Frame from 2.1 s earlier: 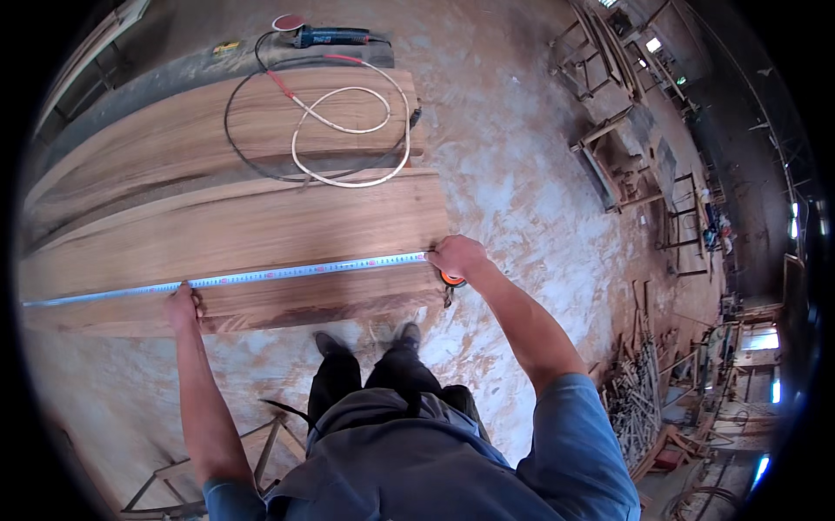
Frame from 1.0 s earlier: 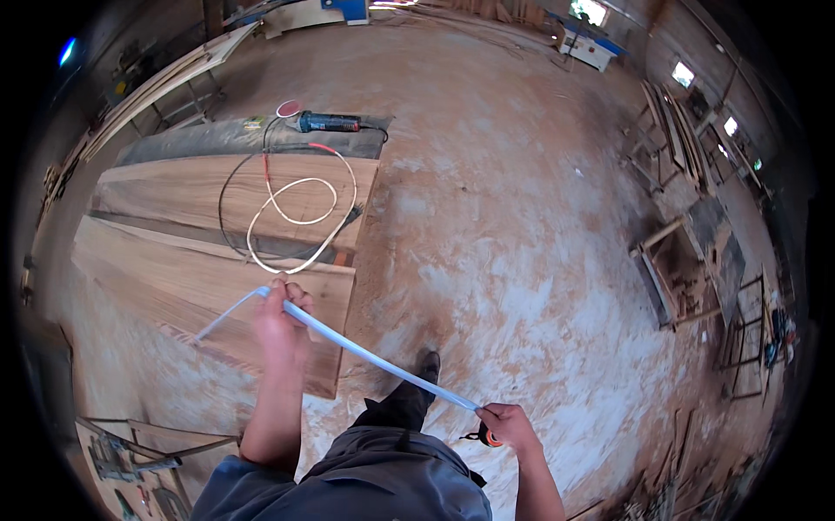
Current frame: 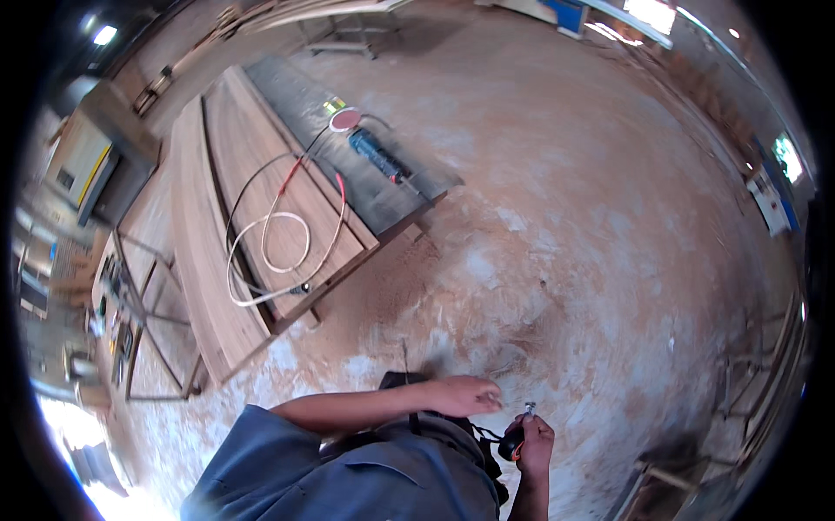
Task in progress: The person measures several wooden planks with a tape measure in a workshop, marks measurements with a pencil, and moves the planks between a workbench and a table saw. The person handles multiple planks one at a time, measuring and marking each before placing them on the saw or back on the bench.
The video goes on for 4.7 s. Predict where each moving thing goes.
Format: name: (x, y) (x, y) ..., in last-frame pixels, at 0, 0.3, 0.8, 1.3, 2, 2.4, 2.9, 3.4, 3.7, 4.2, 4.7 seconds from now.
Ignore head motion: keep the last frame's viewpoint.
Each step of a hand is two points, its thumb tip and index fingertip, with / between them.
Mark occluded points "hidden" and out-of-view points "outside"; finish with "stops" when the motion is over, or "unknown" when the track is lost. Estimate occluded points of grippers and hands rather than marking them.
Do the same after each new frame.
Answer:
orange and black tape measure: (513, 444) (563, 385) (619, 305) (621, 196) (592, 98) (575, 81) (544, 41) (531, 23) (525, 14) (522, 3) outside
cigarette: hidden hidden hidden hidden (501, 4) outside outside hidden hidden hidden outside
left hand: (498, 410)/(497, 396) (479, 323)/(474, 319) (543, 91)/(546, 91) (609, 9)/(608, 5) (503, 7)/(501, 3) outside outside outside outside outside outside
right hand: (529, 416)/(517, 422) (571, 357)/(561, 364) (626, 280)/(613, 289) (618, 180)/(613, 189) (589, 92)/(587, 99) (572, 75)/(569, 79) (542, 37)/(539, 41) (531, 19)/(528, 24) (526, 12)/(523, 15) (523, 2)/(520, 4) outside

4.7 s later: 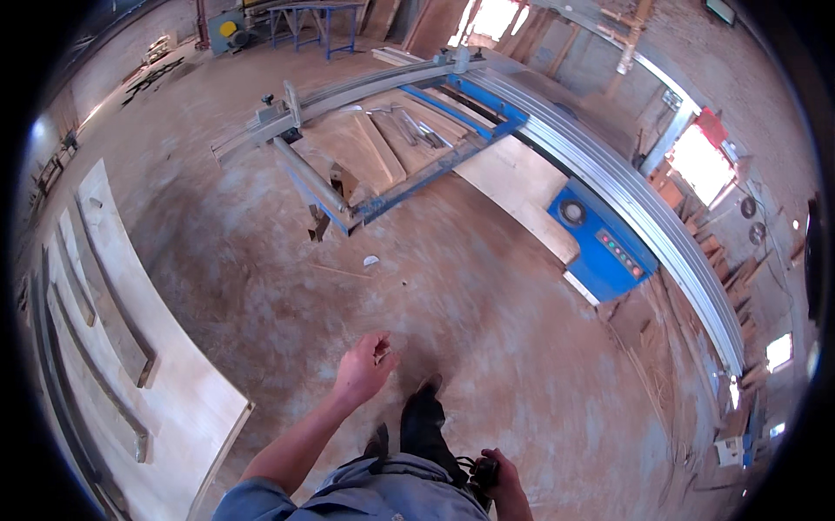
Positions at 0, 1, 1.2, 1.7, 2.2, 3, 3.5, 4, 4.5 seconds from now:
orange and black tape measure: (485, 473) (528, 243) (522, 227) (441, 119) (413, 133) (436, 149) (440, 158) (423, 169) (419, 190)
blue-framed sliding saw table with aluminium fence: (385, 141) (385, 141) (385, 141) (385, 141) (385, 141) (385, 141) (417, 125) stops
grey metal flip stop with curved arm: (292, 103) (278, 122) (271, 116) (289, 85) stops
angular silver flip stop: (461, 60) (461, 60) (461, 60) (461, 60) (461, 60) (441, 49) stops
left hand: (392, 354)/(383, 334) (295, 129)/(287, 140) (286, 120)/(281, 136) (404, 106)/(411, 116) (403, 124)/(401, 135) (424, 142)/(419, 150) (432, 153)/(425, 161) (422, 163)/(410, 166) (403, 181)/(409, 182)
right hand: (497, 449)/(481, 453) (530, 227)/(521, 234) (526, 211)/(517, 219) (437, 110)/(434, 115) (469, 78)/(476, 80) (450, 40)/(449, 41) (485, 142)/(489, 144) (473, 137)/(482, 147) (475, 136)/(481, 145)

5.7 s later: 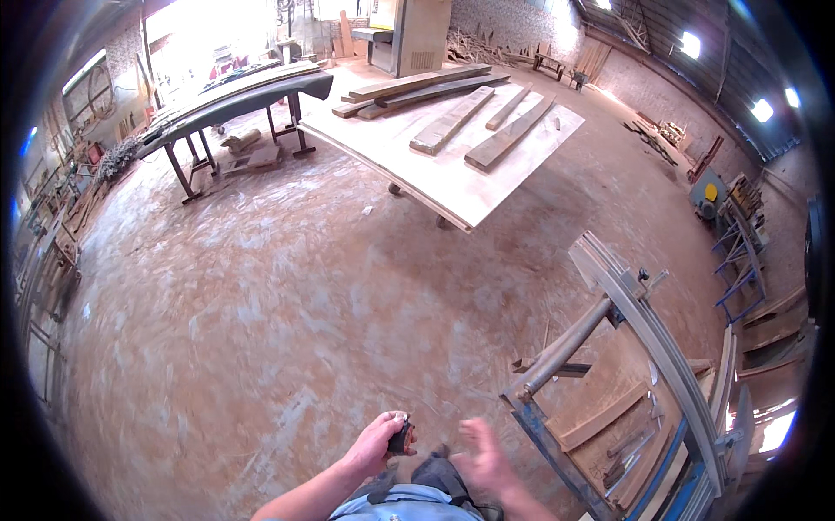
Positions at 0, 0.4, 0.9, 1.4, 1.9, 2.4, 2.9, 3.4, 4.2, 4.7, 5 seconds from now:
orange and black tape measure: (399, 436) (322, 343) (346, 240) (341, 199) (349, 146) (355, 115) (359, 115) (367, 113) (339, 161) (325, 172) (323, 176)
long brown wooden plank: (417, 79) (417, 79) (417, 79) (417, 79) (375, 68) (381, 69) (386, 72) (388, 69) (393, 90) (376, 96) (370, 98)
cigarette: hidden hidden hidden hidden (273, 84) (251, 124) (266, 111) (258, 119) (308, 74) hidden hidden
left hand: (398, 420)/(407, 418) (312, 334)/(323, 335) (227, 154)/(223, 150) (236, 91)/(234, 88) (272, 84)/(269, 84) (251, 125)/(251, 124) (264, 112)/(264, 111) (257, 121)/(257, 119) (304, 76)/(305, 71) (273, 67)/(270, 65) (265, 82)/(268, 73)
right hand: (452, 458)/(470, 424) (317, 348)/(322, 324) (353, 226)/(342, 232) (354, 189)/(342, 190) (355, 139)/(351, 140) (359, 102)/(358, 112) (364, 102)/(359, 113) (374, 100)/(368, 110) (353, 151)/(344, 159) (339, 160)/(329, 169) (336, 163)/(327, 172)

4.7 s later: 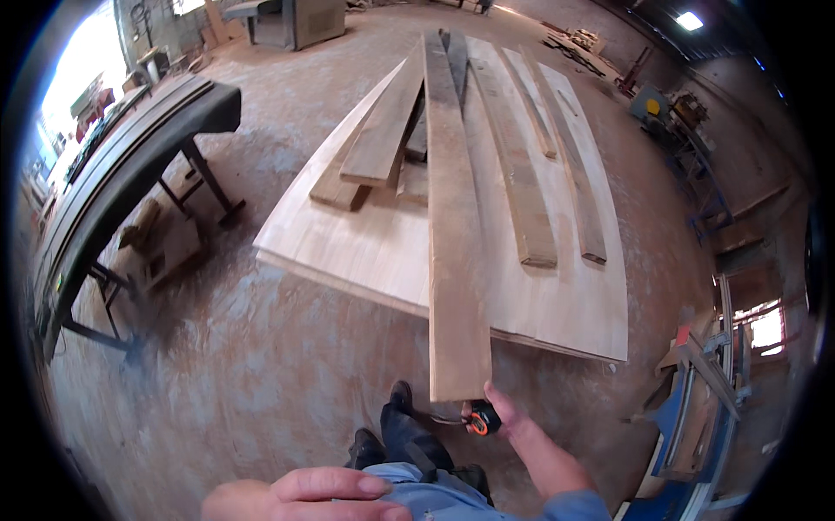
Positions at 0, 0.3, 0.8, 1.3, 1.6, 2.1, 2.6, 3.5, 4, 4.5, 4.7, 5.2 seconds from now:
orange and black tape measure: (483, 418) (467, 414) (454, 418) (473, 416) (477, 417) (494, 424) (521, 421) (494, 419) (480, 422) (465, 436) (495, 490) outside
long brown wooden plank: (450, 176) (443, 180) (438, 172) (449, 160) (458, 173) (459, 163) (446, 119) (458, 148) (450, 158) (446, 188) (467, 236) (492, 311)
left hand: outside outside/(346, 515) (425, 370)/(430, 360) (482, 367)/(442, 358) (499, 375)/(465, 333) (520, 399)/(466, 299) (566, 340)/(478, 214) (529, 376)/(488, 269) (485, 375)/(465, 336) (445, 392)/(445, 380) (475, 459)/(472, 451) (487, 380)/(485, 387)
right hand: (487, 382)/(466, 396) (471, 378)/(453, 392) (453, 383)/(436, 396) (462, 382)/(449, 398) (477, 378)/(456, 396) (497, 378)/(459, 379) (541, 358)/(481, 362) (509, 341)/(453, 359) (482, 380)/(459, 380) (479, 396)/(460, 403) (512, 458)/(489, 462) outside

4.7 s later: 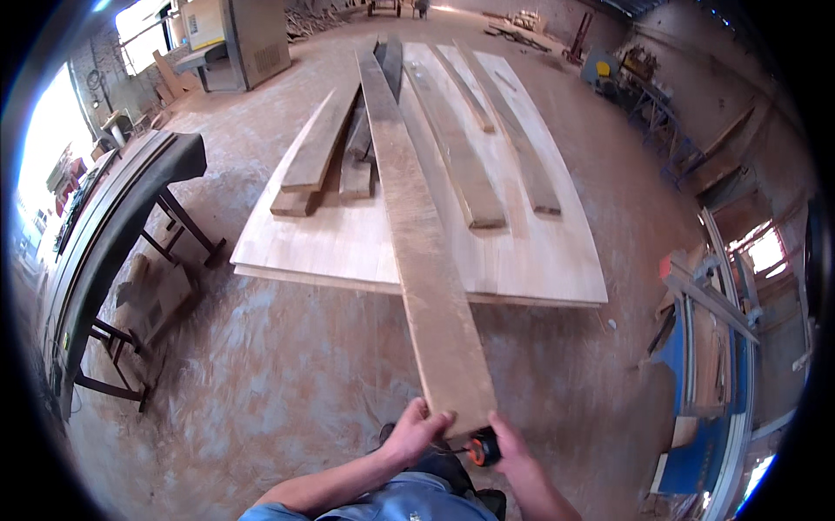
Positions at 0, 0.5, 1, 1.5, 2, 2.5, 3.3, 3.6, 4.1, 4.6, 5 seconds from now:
orange and black tape measure: (484, 448) outside outside outside outside (698, 469) (741, 414) (743, 400) stops
long brown wooden plank: (411, 215) (446, 274) (482, 424) (504, 427) (552, 412) (619, 430) (669, 397) (677, 386) (688, 375) stops
short wooden strip: hidden hidden hidden (732, 367) (732, 367) (732, 367) (732, 367) (732, 367) (732, 367) (732, 367) (712, 381)
left hand: (448, 413)/(447, 407) (446, 334)/(449, 344) (470, 321)/(476, 326) (510, 294)/(512, 295) (607, 347)/(608, 344) (672, 397)/(674, 395) (689, 363)/(686, 360) (706, 370)/(702, 368) (723, 367)/(721, 367) (706, 391)/(708, 380) (696, 402)/(696, 392)
right hand: (492, 411)/(472, 420) (562, 509)/(542, 515) outside outside (673, 513)/(664, 516) (710, 458)/(701, 456) (751, 403)/(744, 404) (750, 387)/(745, 389) (755, 378)/(749, 383) (750, 384)/(745, 389) (750, 383)/(745, 388)

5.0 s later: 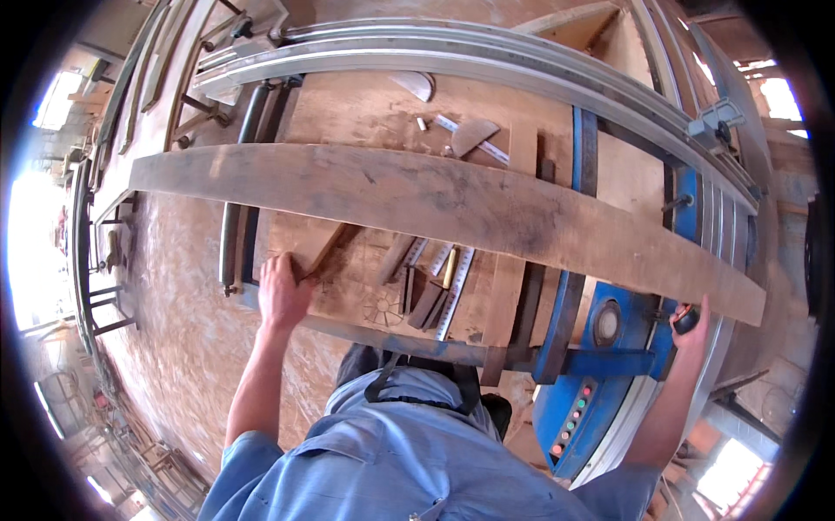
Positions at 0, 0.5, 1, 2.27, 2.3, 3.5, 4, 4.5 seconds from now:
orange and black tape measure: (686, 319) (680, 318) (647, 351) (380, 356) (376, 364) (230, 389) (296, 363) (316, 339)
long brown wooden plank: (444, 202) (451, 202) (396, 175) stops
short wooden strip: (317, 244) (310, 257) (302, 271) stops
yellow marking chalk: (450, 268) (450, 268) (452, 259) (386, 329) (384, 329) (549, 259) (321, 320) hidden
left hand: (306, 280)/(291, 257) (297, 300)/(278, 271) (447, 275)/(434, 275) (367, 341)/(391, 321) (367, 341)/(391, 322) (284, 374)/(291, 372) (279, 331)/(295, 328) (291, 305)/(305, 304)
right hand: (706, 293)/(690, 299) (698, 291)/(683, 297) (676, 321)/(654, 320) (395, 321)/(388, 318) (393, 322)/(386, 318) (555, 201)/(510, 232) (304, 308)/(307, 305) (292, 308)/(302, 311)

